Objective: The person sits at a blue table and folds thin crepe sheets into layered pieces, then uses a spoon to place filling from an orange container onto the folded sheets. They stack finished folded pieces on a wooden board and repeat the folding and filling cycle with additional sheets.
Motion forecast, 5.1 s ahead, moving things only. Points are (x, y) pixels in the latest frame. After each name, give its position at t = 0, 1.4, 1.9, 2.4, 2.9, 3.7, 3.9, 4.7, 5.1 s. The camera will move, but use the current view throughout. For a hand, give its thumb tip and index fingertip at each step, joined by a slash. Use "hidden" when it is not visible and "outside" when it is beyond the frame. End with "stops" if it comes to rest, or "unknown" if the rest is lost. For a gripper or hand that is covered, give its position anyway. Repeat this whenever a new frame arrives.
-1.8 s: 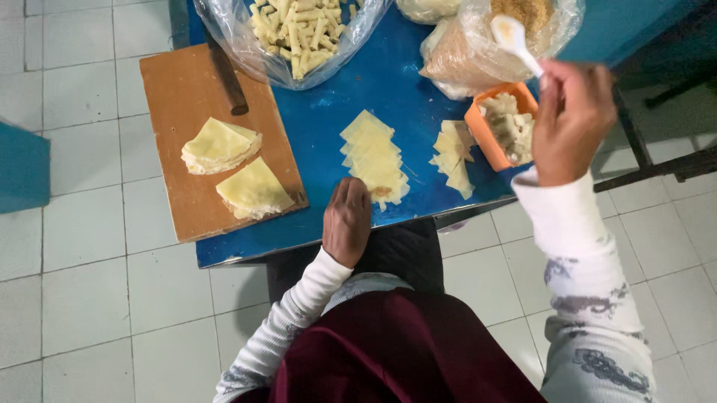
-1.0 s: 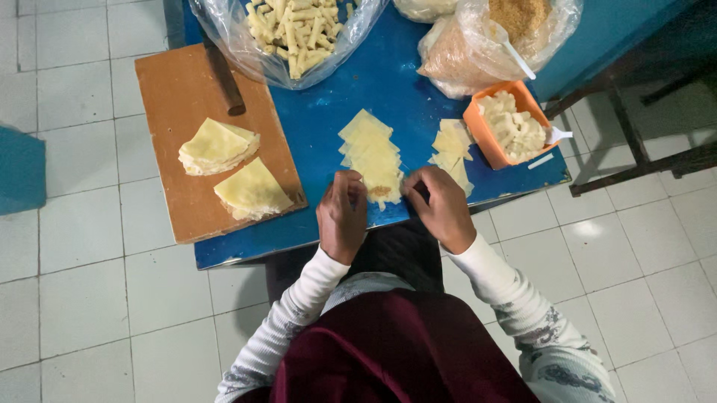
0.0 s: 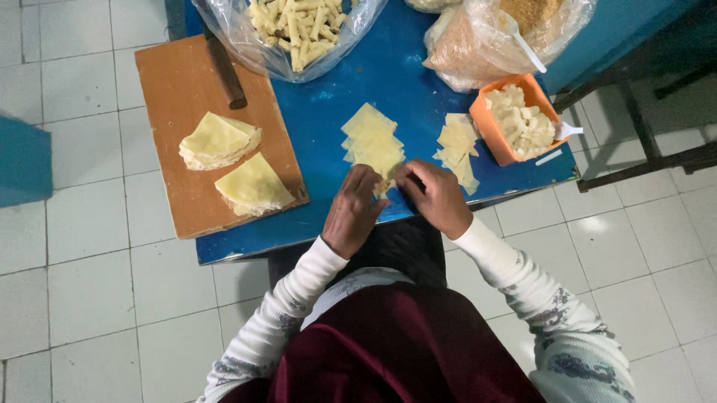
white plastic spoon: (523, 44) (523, 44) (523, 44) (523, 44) (523, 44) (518, 39) (534, 19) (535, 38) (491, 87)
thin yellow crepe sheet: (384, 182) (382, 173) (381, 175) (377, 173) (377, 156) hidden hidden hidden hidden
left hand: (386, 205)/(379, 182) (372, 175)/(373, 176) (369, 175)/(372, 175) (374, 179)/(373, 174) (383, 208)/(382, 179) (367, 191)/(354, 178) (364, 185)/(354, 179) (360, 179)/(360, 179) (359, 176)/(354, 174)
right hand: (400, 180)/(403, 174) (391, 176)/(389, 167) (385, 182)/(390, 172) (394, 183)/(383, 166) (383, 165)/(366, 122) (531, 50)/(542, 38) (549, 39)/(543, 32) (549, 55)/(548, 44) (519, 110)/(512, 99)

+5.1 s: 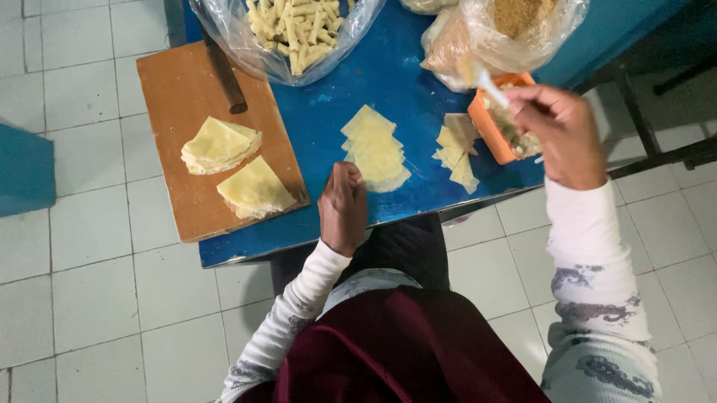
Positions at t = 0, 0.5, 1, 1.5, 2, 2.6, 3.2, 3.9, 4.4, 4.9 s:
white plastic spoon: (488, 86) (404, 174) (427, 146) (517, 43) stops
left hand: (359, 178)/(354, 176) (363, 183)/(359, 166) (368, 184)/(361, 159) (374, 188)/(368, 163) (378, 197)/(372, 166) (380, 199)/(375, 169) (372, 178)/(375, 176) (369, 181)/(375, 168) (378, 180)/(374, 171) (371, 164)/(372, 167)
right hand: (517, 109)/(509, 98) (430, 181)/(421, 172) (462, 163)/(453, 154) (445, 127)/(437, 119) (405, 172)/(411, 163) (402, 180)/(395, 171) (389, 165)/(391, 161) (384, 176)/(386, 165) (387, 176)/(386, 164) (380, 177)/(386, 166)

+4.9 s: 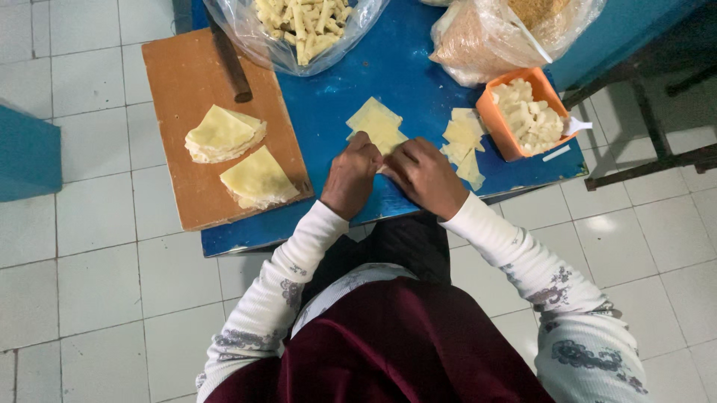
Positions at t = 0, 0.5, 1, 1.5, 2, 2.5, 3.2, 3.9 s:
thin yellow crepe sheet: (381, 167) (382, 168) (382, 169) (383, 169) (378, 165) (378, 143) hidden hidden
left hand: (376, 158)/(376, 161) (378, 152)/(377, 158) (376, 156)/(377, 156) (377, 158)/(373, 162) (374, 166)/(375, 159) (382, 195)/(381, 167) (386, 196)/(385, 168) (367, 182)/(362, 160)
right hand: (385, 172)/(391, 160) (385, 174)/(393, 157) (389, 170)/(396, 160) (389, 170)/(390, 158) (398, 176)/(387, 157) (402, 141)/(373, 116) outside (555, 44)/(547, 40)

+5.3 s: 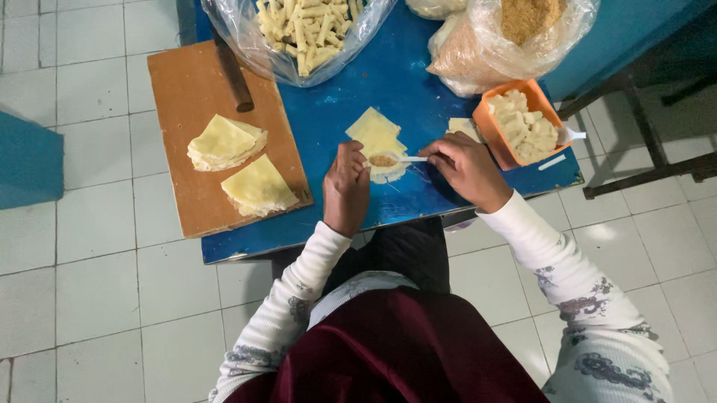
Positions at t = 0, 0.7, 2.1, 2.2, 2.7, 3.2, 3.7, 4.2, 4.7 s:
white plastic spoon: (401, 159) (401, 158) (521, 58) (549, 28) (525, 48) stops
left hand: (365, 168)/(360, 147) (368, 166)/(362, 141) (371, 172)/(366, 145) (375, 178)/(367, 147) (373, 180)/(371, 150) (380, 183)/(372, 154) (383, 189)/(377, 162) (382, 191)/(377, 162) (376, 167)/(377, 162)
right hand: (431, 161)/(425, 154) (428, 153)/(425, 150) (557, 81)/(549, 74) (580, 45)/(572, 37) (410, 170)/(414, 157) (409, 175)/(396, 164) (398, 166)/(398, 162) (397, 167)/(399, 161) (393, 152)/(398, 148)

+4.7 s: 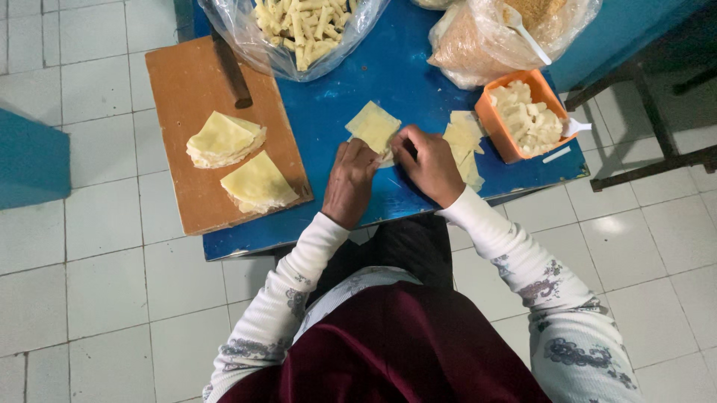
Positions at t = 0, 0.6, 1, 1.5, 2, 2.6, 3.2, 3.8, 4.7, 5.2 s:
thin yellow crepe sheet: (384, 159) (380, 162) (381, 161) (382, 155) (386, 149) (388, 152) (382, 155) (384, 148) (380, 133) (357, 24)
left hand: (377, 162)/(378, 157) (381, 161)/(379, 156) (382, 152)/(376, 151) (379, 146)/(376, 148) (379, 153)/(378, 148) (377, 157)/(376, 152) (380, 157)/(376, 149) (376, 143)/(374, 146) (379, 183)/(378, 160) (375, 181)/(378, 160)
right hand: (394, 146)/(399, 142) (394, 164)/(384, 154) (384, 162)/(388, 153) (388, 159)/(390, 150) (401, 157)/(400, 135) (405, 150)/(402, 142) (391, 162)/(393, 149) (390, 153)/(390, 140) (397, 130)/(376, 92) (400, 39)/(396, 2)

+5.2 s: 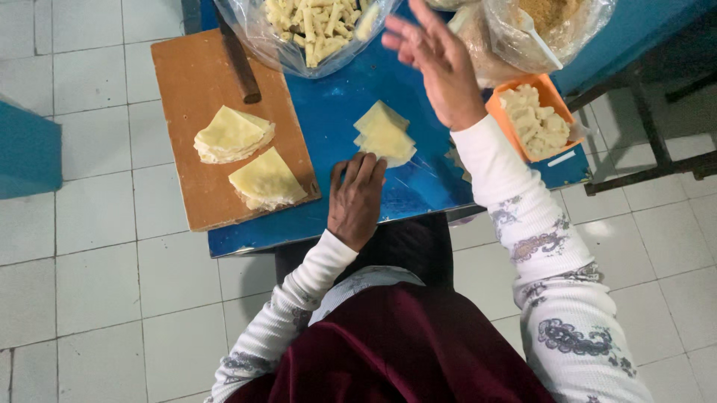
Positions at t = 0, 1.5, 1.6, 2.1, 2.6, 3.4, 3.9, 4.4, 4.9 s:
white plastic spoon: (539, 40) (535, 47) (533, 46) (515, 63) (403, 146) (515, 63) (537, 32) stops
left hand: (379, 181)/(383, 159) (366, 158)/(368, 154) (368, 159)/(370, 155) (369, 159)/(367, 150) (367, 154)/(364, 139) (366, 158)/(359, 126) (365, 158)/(353, 122) (368, 156)/(354, 117) (391, 167)/(378, 135)
right hand: (410, 39)/(407, 1) (560, 53)/(558, 49) (555, 56)/(551, 51) (540, 79)/(538, 72) (430, 146)/(434, 144) (537, 91)/(538, 85) (418, 150)/(420, 137) (410, 149)/(406, 143) (403, 156)/(403, 153)

